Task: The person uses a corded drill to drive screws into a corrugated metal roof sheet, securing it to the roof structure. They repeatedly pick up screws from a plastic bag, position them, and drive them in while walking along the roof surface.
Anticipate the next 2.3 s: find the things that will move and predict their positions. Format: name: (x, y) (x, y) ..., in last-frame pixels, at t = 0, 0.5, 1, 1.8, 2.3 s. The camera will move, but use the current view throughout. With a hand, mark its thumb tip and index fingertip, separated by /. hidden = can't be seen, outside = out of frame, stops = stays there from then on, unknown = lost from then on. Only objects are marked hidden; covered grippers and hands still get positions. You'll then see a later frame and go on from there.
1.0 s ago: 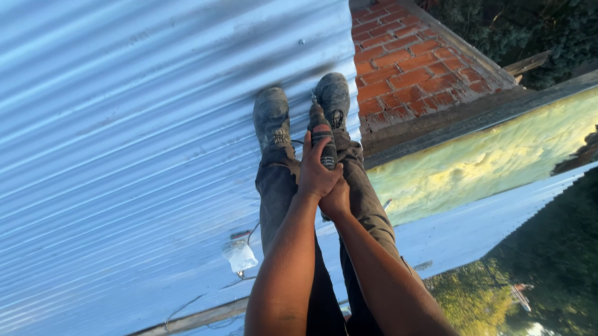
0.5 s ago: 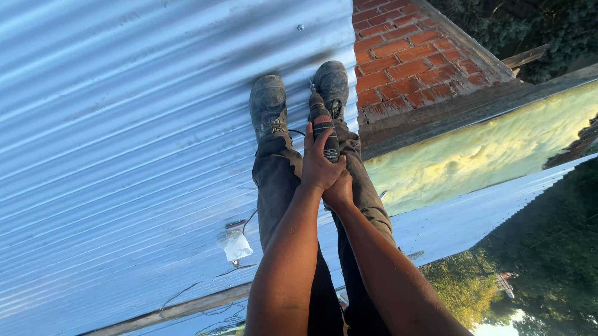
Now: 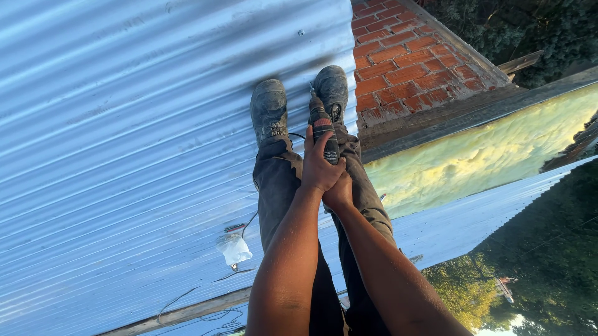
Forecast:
black corded drill: (323, 132) (323, 129) (322, 123) (320, 119) (322, 118)
left hand: (342, 158)/(331, 130) (344, 157)/(332, 129) (342, 149)/(330, 121) (337, 142)/(325, 115) (342, 141)/(332, 114)

